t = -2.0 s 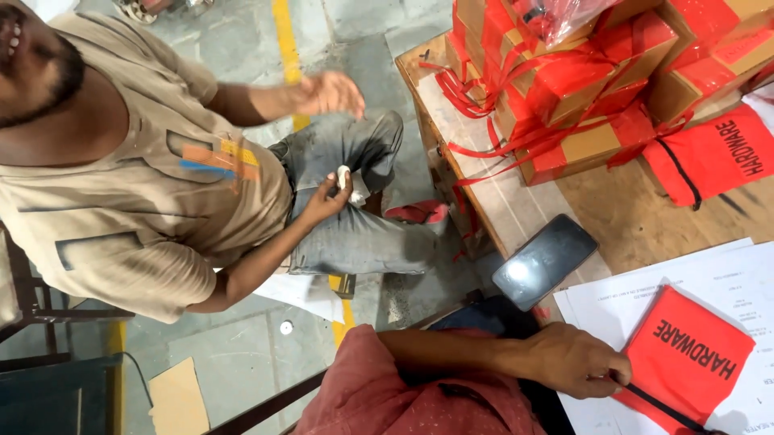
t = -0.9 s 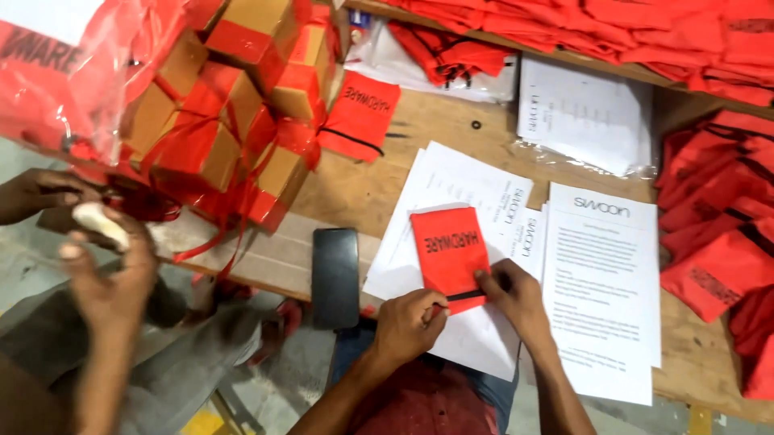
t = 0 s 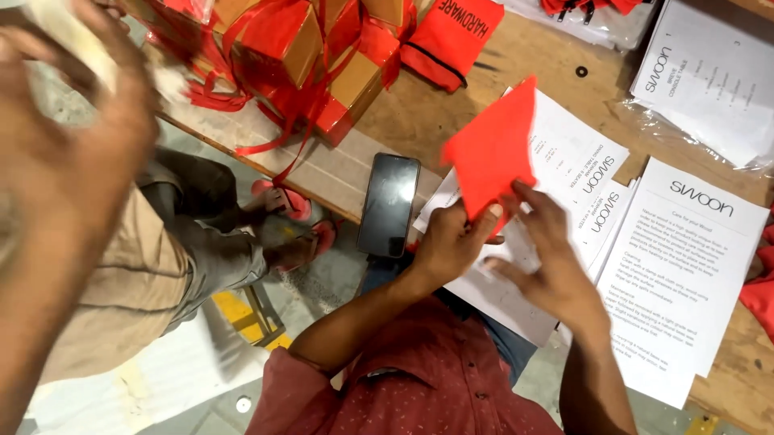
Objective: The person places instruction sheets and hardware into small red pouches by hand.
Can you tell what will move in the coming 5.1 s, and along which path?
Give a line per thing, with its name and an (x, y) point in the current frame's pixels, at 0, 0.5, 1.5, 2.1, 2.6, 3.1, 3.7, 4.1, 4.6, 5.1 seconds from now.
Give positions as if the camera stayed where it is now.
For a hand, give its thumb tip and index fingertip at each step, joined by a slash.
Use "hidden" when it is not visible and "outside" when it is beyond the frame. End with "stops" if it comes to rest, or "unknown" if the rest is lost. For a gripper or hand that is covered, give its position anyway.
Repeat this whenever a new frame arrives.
red HARDWARE pouch: (493, 151) (479, 49) hidden hidden hidden hidden hidden hidden hidden hidden
white instruction sheets: (520, 280) (520, 280) (520, 280) (520, 280) (520, 280) (608, 209) (625, 207) (619, 206) (611, 198) (622, 213)
left hand: (499, 213)/(503, 209) (484, 242)/(488, 209) (532, 297)/(544, 256) (542, 293)/(554, 247) (546, 290)/(558, 248) (538, 256)/(537, 250) (528, 236)/(524, 229) (527, 239)/(522, 231) (501, 219)/(499, 212) (532, 282)/(560, 260)
right hand: (503, 247)/(534, 190) (503, 86)/(505, 71) (636, 270)/(640, 254) (566, 273)/(582, 256) (556, 280)/(583, 254) (580, 295)/(605, 274) (596, 315)/(649, 289) (617, 302)/(631, 290) (584, 282)/(585, 276) (547, 287)/(570, 276)

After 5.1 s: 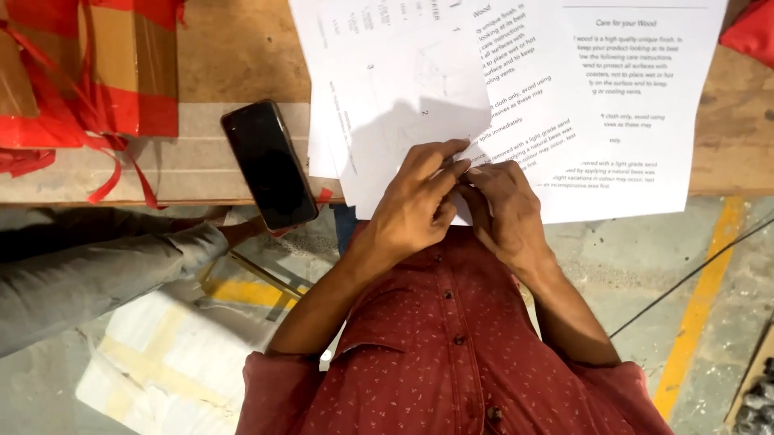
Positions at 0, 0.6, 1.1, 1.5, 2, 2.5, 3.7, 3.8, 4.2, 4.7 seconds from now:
white instruction sheets: (441, 103) (465, 100) (484, 89) (553, 101) (537, 71) (540, 98) (533, 75) (531, 73) (541, 67) (479, 51)
left hand: (446, 195)/(462, 159) (465, 181)/(466, 163) (501, 155)/(509, 101) (440, 92)/(314, 3) (421, 80)/(386, 13) (413, 86)/(363, 29) (408, 60)/(340, 6) (409, 52)/(346, 17) (401, 92)/(377, 76) (424, 112)/(431, 53)
right hand: (465, 192)/(475, 174) (559, 148)/(597, 110) (511, 188)/(526, 151) (622, 163)/(628, 167) (653, 122)/(673, 121) (649, 107)/(747, 73) (626, 66)/(686, 24) (623, 73)/(658, 47) (632, 62)/(632, 57) (491, 134)/(489, 101)

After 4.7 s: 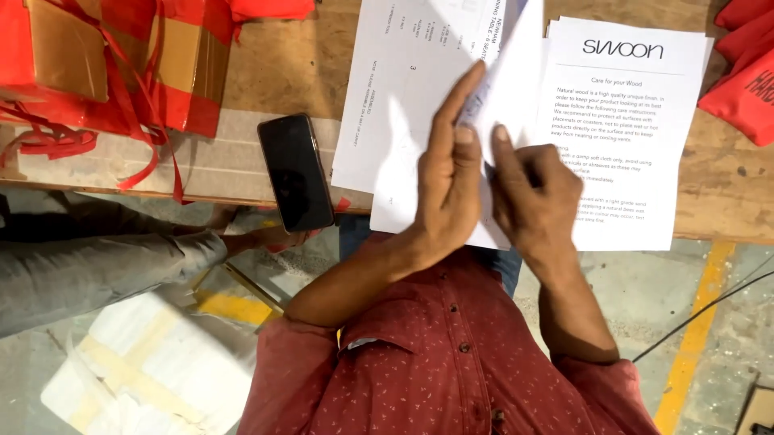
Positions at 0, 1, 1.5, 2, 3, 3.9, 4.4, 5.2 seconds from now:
white instruction sheets: (505, 91) (510, 108) (519, 180) (505, 193) (492, 149) (546, 170) (537, 186) (554, 163)
left hand: (456, 134)/(467, 85) (478, 144)/(488, 95) (462, 145)/(481, 114) (478, 129)/(486, 93) (454, 133)/(491, 117) (475, 166)/(484, 151) (443, 158)/(467, 155) (492, 185)/(508, 159)
right hand: (511, 164)/(513, 133) (479, 184)/(482, 152) (587, 133)/(589, 130) (591, 141)/(580, 156) (526, 194)/(530, 184) (577, 174)/(580, 165) (631, 235)/(582, 147) (540, 169)/(572, 137)

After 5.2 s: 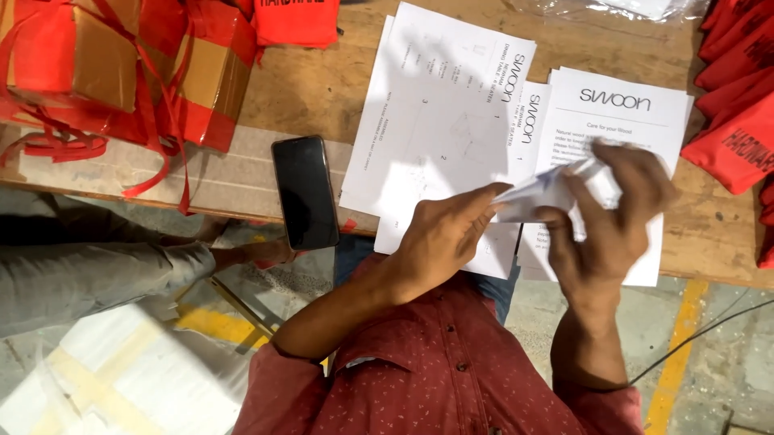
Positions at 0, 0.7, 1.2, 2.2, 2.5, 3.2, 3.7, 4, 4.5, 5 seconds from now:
white instruction sheets: (550, 193) (522, 206) (524, 216) (517, 219) (489, 236) (482, 212) (478, 214) (478, 209) (471, 212) (460, 157)
red HARDWARE pouch: (735, 143) (735, 143) (735, 143) (735, 143) (735, 143) (735, 143) outside outside (621, 72) (526, 123)
left hand: (491, 212)/(506, 188) (488, 217)/(496, 193) (487, 223)/(495, 207) (447, 226)/(468, 224) (442, 205)/(463, 199) (432, 205)/(444, 195) (434, 204)/(444, 199) (431, 202)/(440, 197) (432, 200)/(427, 200) (440, 186)/(449, 184)
right hand: (539, 198)/(568, 171) (541, 183)/(552, 186) (566, 185)/(576, 189) (577, 214)/(571, 206) (543, 221)/(546, 208) outside outside outside (606, 65)/(612, 45) (560, 193)/(568, 170)

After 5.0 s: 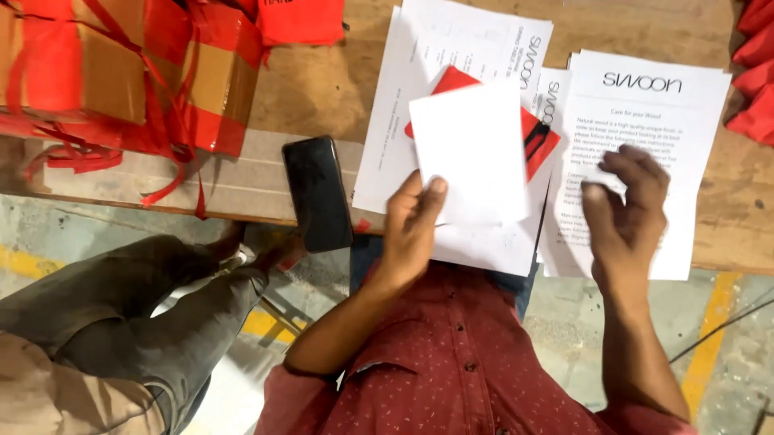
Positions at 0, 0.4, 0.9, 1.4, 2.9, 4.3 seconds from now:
white instruction sheets: (469, 155) (637, 189) (627, 193) (620, 194) (556, 189) (543, 192)
red HARDWARE pouch: (532, 135) (532, 135) (512, 144) (523, 138) (532, 119) (533, 113)
left hand: (448, 186)/(459, 183) (527, 167)/(525, 122) (496, 137)/(481, 102) (493, 147)/(473, 96) (522, 154)/(517, 149) (537, 139)/(531, 139)
right hand: (577, 192)/(587, 167) (630, 221)/(628, 214) (632, 228)/(632, 218) (633, 224)/(635, 207) (562, 218)/(565, 203) (562, 219)/(572, 186)

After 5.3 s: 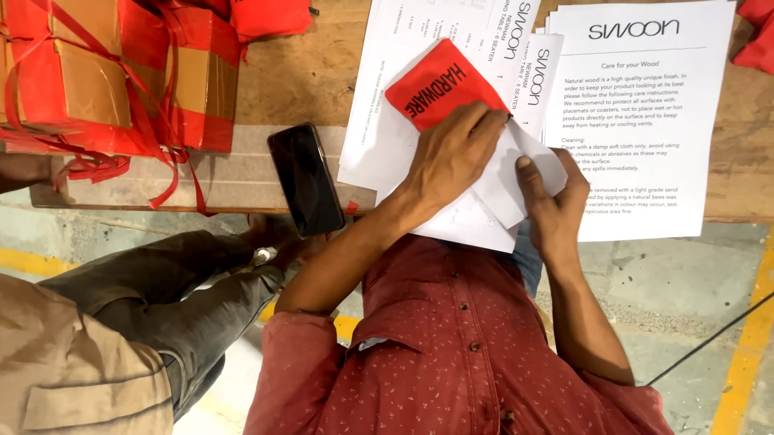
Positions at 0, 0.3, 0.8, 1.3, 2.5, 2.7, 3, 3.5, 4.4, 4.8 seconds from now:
white instruction sheets: (518, 169) (522, 175) (515, 169) (512, 171) (501, 180) (501, 176) (505, 179) (518, 178) (523, 170) (539, 188)
red HARDWARE pouch: (443, 97) (449, 98) (454, 99) (446, 103) (449, 122) (447, 124) (444, 122) (457, 121) (472, 126) (494, 153)
left hand: (495, 130)/(499, 111) (478, 145)/(487, 129) (464, 170)/(442, 122) (484, 157)/(472, 123) (454, 181)/(431, 135) (467, 193)/(446, 147) (475, 183)/(464, 150) (494, 156)/(499, 141) (490, 178)/(498, 155) (482, 138)/(474, 86)
right hand: (522, 163)/(523, 164) (528, 162)/(538, 177) (529, 158)/(542, 173) (523, 162)/(528, 172) (514, 164)/(517, 186) (512, 158)/(515, 177) (514, 169)/(518, 180) (519, 186)/(513, 179) (541, 167)/(541, 154) (560, 179)/(556, 188)

